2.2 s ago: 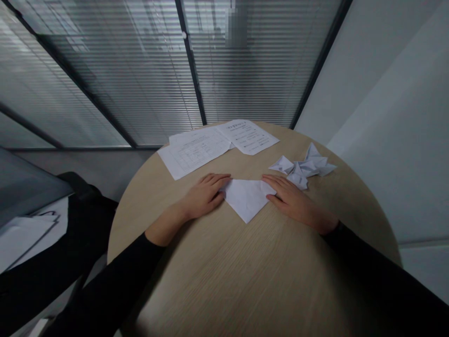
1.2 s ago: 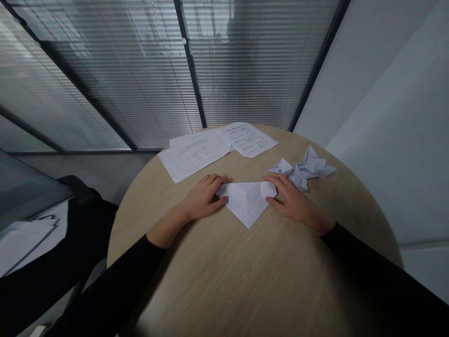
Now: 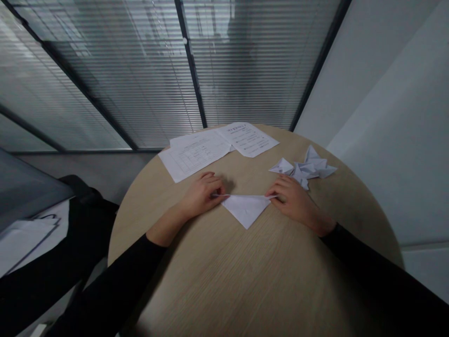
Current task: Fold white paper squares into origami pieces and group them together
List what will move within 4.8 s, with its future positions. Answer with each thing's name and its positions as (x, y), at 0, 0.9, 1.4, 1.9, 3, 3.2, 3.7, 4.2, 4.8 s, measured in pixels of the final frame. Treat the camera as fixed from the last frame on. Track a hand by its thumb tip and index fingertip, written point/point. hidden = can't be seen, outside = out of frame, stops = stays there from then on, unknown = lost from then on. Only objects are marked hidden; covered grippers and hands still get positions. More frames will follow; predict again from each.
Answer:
white folded origami paper: (246, 208) (247, 209) (249, 211) (250, 206) (246, 191) stops
left hand: (228, 196)/(222, 196) (229, 206)/(229, 197) (231, 208)/(226, 202) (230, 202)/(224, 202) (222, 197)/(224, 198) (224, 204)/(225, 203) (231, 199)/(224, 194) stops
right hand: (271, 195)/(267, 199) (262, 206)/(261, 198) (264, 202)/(268, 202) (265, 196)/(263, 197) (269, 197)/(263, 200) (265, 201)/(261, 201) (264, 197)/(262, 191) (261, 198)/(265, 192) (262, 198)/(262, 198)

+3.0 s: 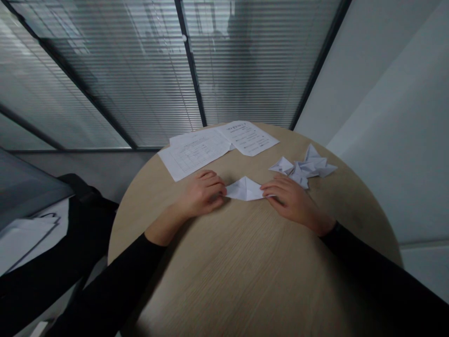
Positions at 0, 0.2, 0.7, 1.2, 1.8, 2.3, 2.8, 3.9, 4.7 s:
left hand: (222, 196)/(224, 197) (224, 203)/(224, 202) (231, 198)/(224, 193) (230, 198)/(224, 191) (229, 199)/(222, 193) (230, 197)/(222, 195) (224, 188)/(221, 184) (224, 196)/(224, 198) (220, 197)/(220, 200)
right hand: (268, 196)/(263, 199) (265, 200)/(260, 200) (264, 196)/(261, 190) (261, 197)/(264, 191) (262, 197)/(262, 197) (262, 197)/(263, 199) (266, 193)/(265, 183) (264, 196)/(257, 199) (278, 211)/(268, 210)

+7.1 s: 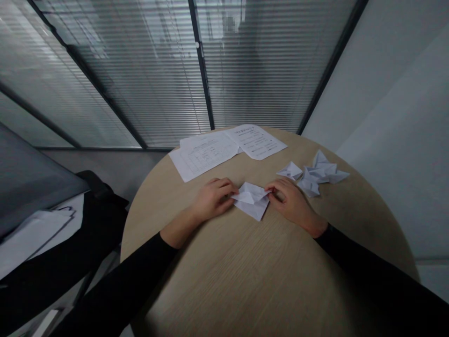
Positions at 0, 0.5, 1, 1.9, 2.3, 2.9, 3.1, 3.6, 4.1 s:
white folded origami paper: (252, 200) (253, 203) (254, 201) (253, 206) (253, 209) (254, 210) stops
left hand: (234, 198)/(238, 195) (241, 208)/(249, 206) (239, 201)/(247, 200) (243, 206)/(245, 205) (245, 201)/(247, 198) (243, 204)/(249, 203) (243, 204)/(248, 201) (245, 211)/(250, 198) (245, 207)/(245, 205)
right hand: (270, 193)/(266, 193) (266, 209)/(252, 196) (265, 218)/(261, 191) (262, 209)/(257, 205) (266, 202)/(253, 193) (260, 211)/(255, 188) (262, 208)/(254, 190) (263, 206)/(262, 206) (266, 203)/(259, 193)

